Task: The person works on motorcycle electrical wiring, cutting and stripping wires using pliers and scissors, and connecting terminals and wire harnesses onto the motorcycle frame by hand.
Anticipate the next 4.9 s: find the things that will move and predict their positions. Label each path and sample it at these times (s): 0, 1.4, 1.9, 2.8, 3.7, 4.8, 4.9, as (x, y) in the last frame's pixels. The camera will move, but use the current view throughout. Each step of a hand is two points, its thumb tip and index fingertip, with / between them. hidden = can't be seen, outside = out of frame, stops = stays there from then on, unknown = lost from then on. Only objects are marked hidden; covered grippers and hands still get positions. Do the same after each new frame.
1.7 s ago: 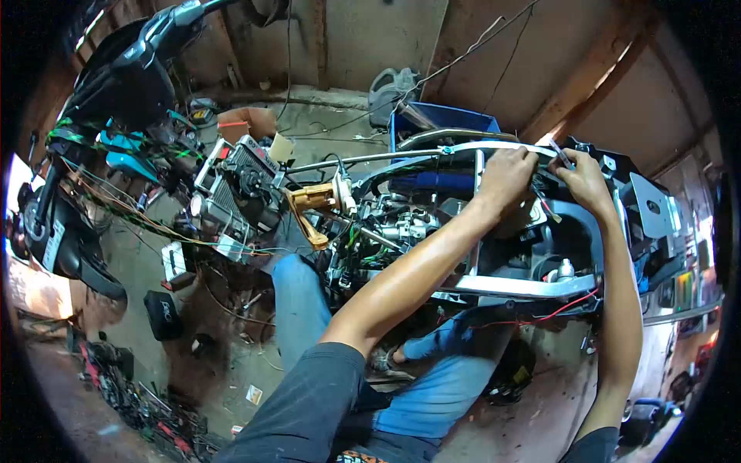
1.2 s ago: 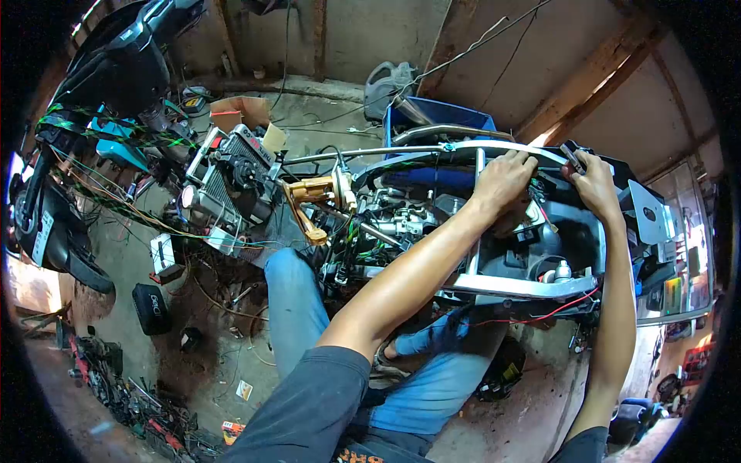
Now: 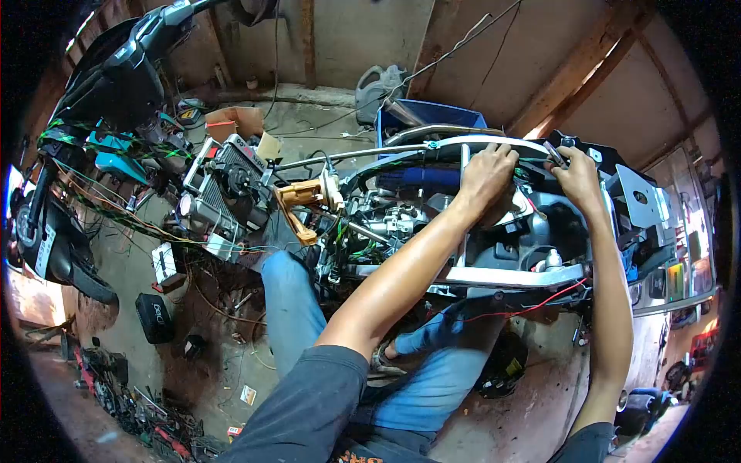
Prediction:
orange-handled scissors: hidden hidden hidden hidden outside (395, 462) (389, 460)
metal wire-stripping pliers: (556, 155) (560, 145) (567, 141) (561, 133) hidden hidden hidden
wire harness with connectors: (518, 177) (529, 156) (531, 153) (512, 180) (489, 162) hidden hidden
left hand: (504, 167)/(510, 159) (522, 163)/(530, 150) (520, 162)/(529, 149) (520, 165)/(538, 156) (509, 156)/(516, 149) (491, 134)/(499, 129) (497, 145)/(505, 140)
right hand: (553, 166)/(555, 158) (548, 158)/(544, 160) (552, 148)/(550, 152) (554, 152)/(557, 137) (423, 443)/(437, 435) outside outside

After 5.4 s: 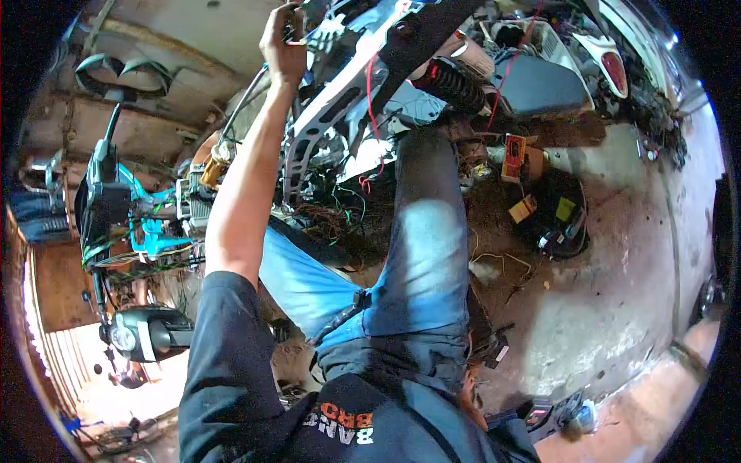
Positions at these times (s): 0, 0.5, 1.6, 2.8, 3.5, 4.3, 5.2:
orange-handled scissors: (469, 382) hidden (536, 216) (266, 20) (265, 23) (264, 22) outside
wire harness with connectors: (292, 31) (294, 29) (260, 41) (265, 41) (264, 43) (265, 44) (269, 38)
left hand: (300, 10)/(297, 6) (294, 19)/(291, 8) (260, 21)/(257, 16) (261, 23)/(265, 21) (261, 23)/(265, 22) (262, 23)/(266, 20) (279, 21)/(269, 14)
right hand: (475, 360)/(478, 354) (489, 325)/(491, 319) (536, 231)/(532, 199) (285, 30)/(306, 0) (282, 33)/(309, 4) (281, 33)/(311, 9) (267, 11)/outside

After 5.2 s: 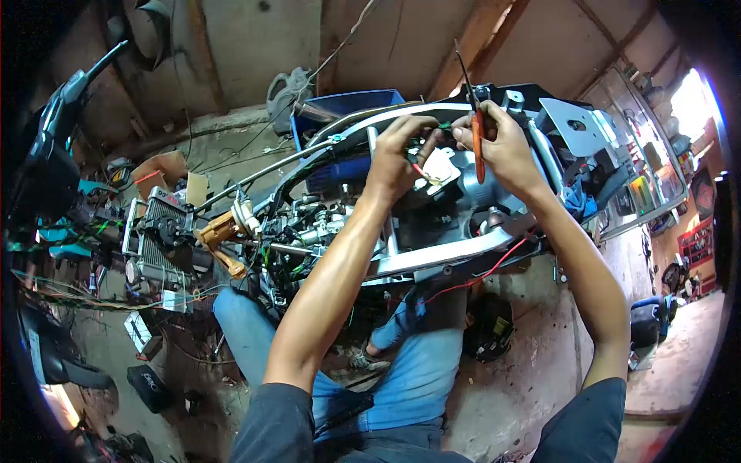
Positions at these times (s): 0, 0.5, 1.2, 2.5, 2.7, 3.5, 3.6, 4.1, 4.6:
orange-handled scissors: (476, 117) (463, 118) (459, 127) (459, 135) (459, 133) (476, 126) (478, 125) (491, 113) (466, 149)
wire harness with connectors: (421, 146) (428, 156) (431, 158) (442, 165) (441, 164) (440, 161) (440, 161) (420, 145) (409, 143)
left hand: (438, 137)/(437, 122) (445, 155)/(443, 136) (447, 160)/(447, 142) (436, 168)/(450, 149) (439, 164)/(451, 147) (446, 160)/(445, 148) (446, 162)/(447, 148) (439, 135)/(435, 126) (432, 126)/(429, 118)
right hand: (459, 132)/(470, 126) (449, 138)/(463, 129) (456, 148)/(467, 133) (456, 154)/(462, 136) (457, 151)/(465, 134) (469, 152)/(476, 139) (468, 150)/(476, 136) (468, 120)/(482, 125) (447, 153)/(472, 159)

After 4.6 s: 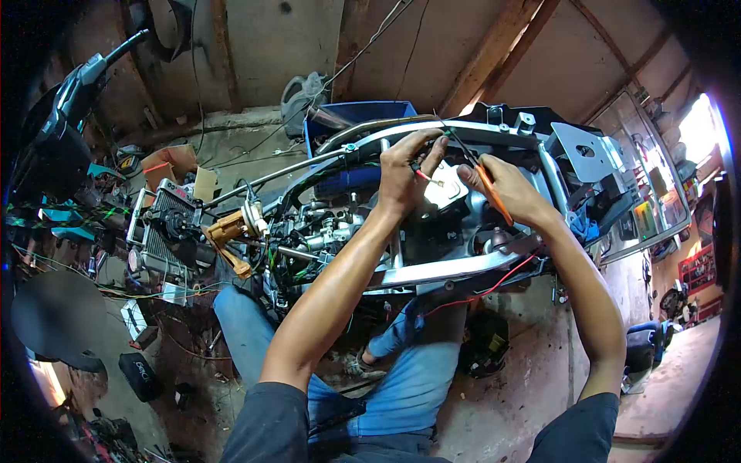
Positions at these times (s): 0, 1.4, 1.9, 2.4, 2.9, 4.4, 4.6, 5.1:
orange-handled scissors: (477, 169) (473, 164) (474, 164) (479, 139) (570, 187) (487, 198) stops
right hand: (459, 171)/(482, 179) (458, 169)/(483, 181) (457, 168)/(491, 187) (463, 141)/(490, 154) (548, 175)/(566, 195) (459, 141)/(461, 129) (465, 149)/(469, 140) (472, 150)/(471, 138)

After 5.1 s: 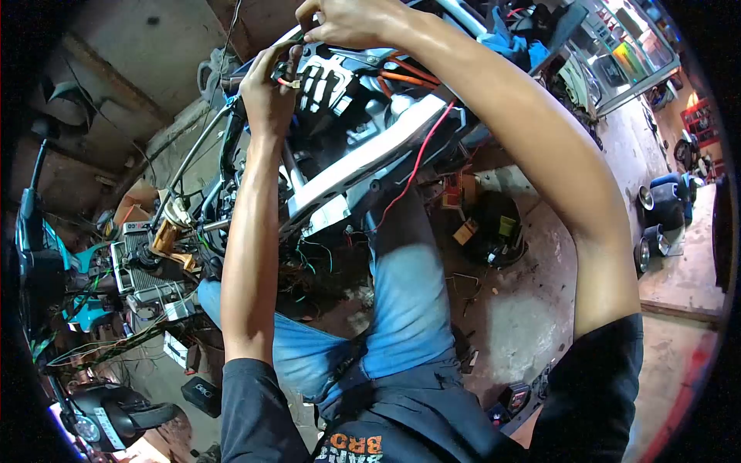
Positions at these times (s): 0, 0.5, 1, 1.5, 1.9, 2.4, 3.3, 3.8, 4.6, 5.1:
metal wire-stripping pliers: hidden hidden hidden hidden hidden hidden hidden hidden (539, 119) (322, 36)
wire harness with connectors: (287, 66) (291, 67) (282, 76) (284, 60) (279, 55) (287, 44) (280, 33) (276, 28) (279, 28) (284, 23)
left hand: (301, 52)/(292, 42) (297, 65)/(292, 39) (291, 64)/(282, 62) (293, 68)/(286, 54) (285, 55)/(280, 52) (279, 60)/(277, 44) (266, 66)/(266, 44) (282, 41)/(280, 41) (279, 40)/(279, 32) (286, 38)/(282, 30)
right hand: (314, 31)/(311, 21) (317, 29)/(304, 17) (300, 27)/(301, 1) (315, 34)/(321, 33) (295, 22)/(311, 8) (292, 14)/outside (458, 368)/(463, 355) (459, 365)/(460, 346) (514, 160)/(522, 90) (337, 56)/(340, 38)

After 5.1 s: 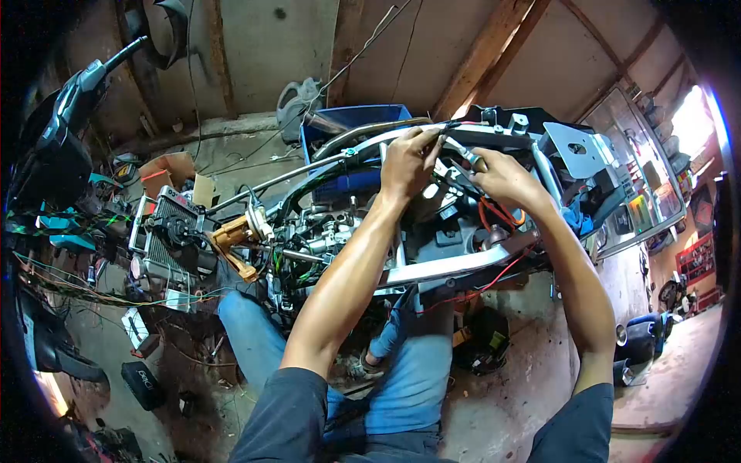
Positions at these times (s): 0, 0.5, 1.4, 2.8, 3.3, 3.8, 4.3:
metal wire-stripping pliers: (464, 154) (455, 138) (444, 133) (443, 137) (446, 139) (446, 139) (442, 132)
right hand: (471, 177)/(473, 161) (475, 156)/(465, 121) (468, 155)/(455, 122) (457, 157)/(462, 148) (449, 166)/(447, 160) (454, 163)/(459, 161) (462, 154)/(445, 111)

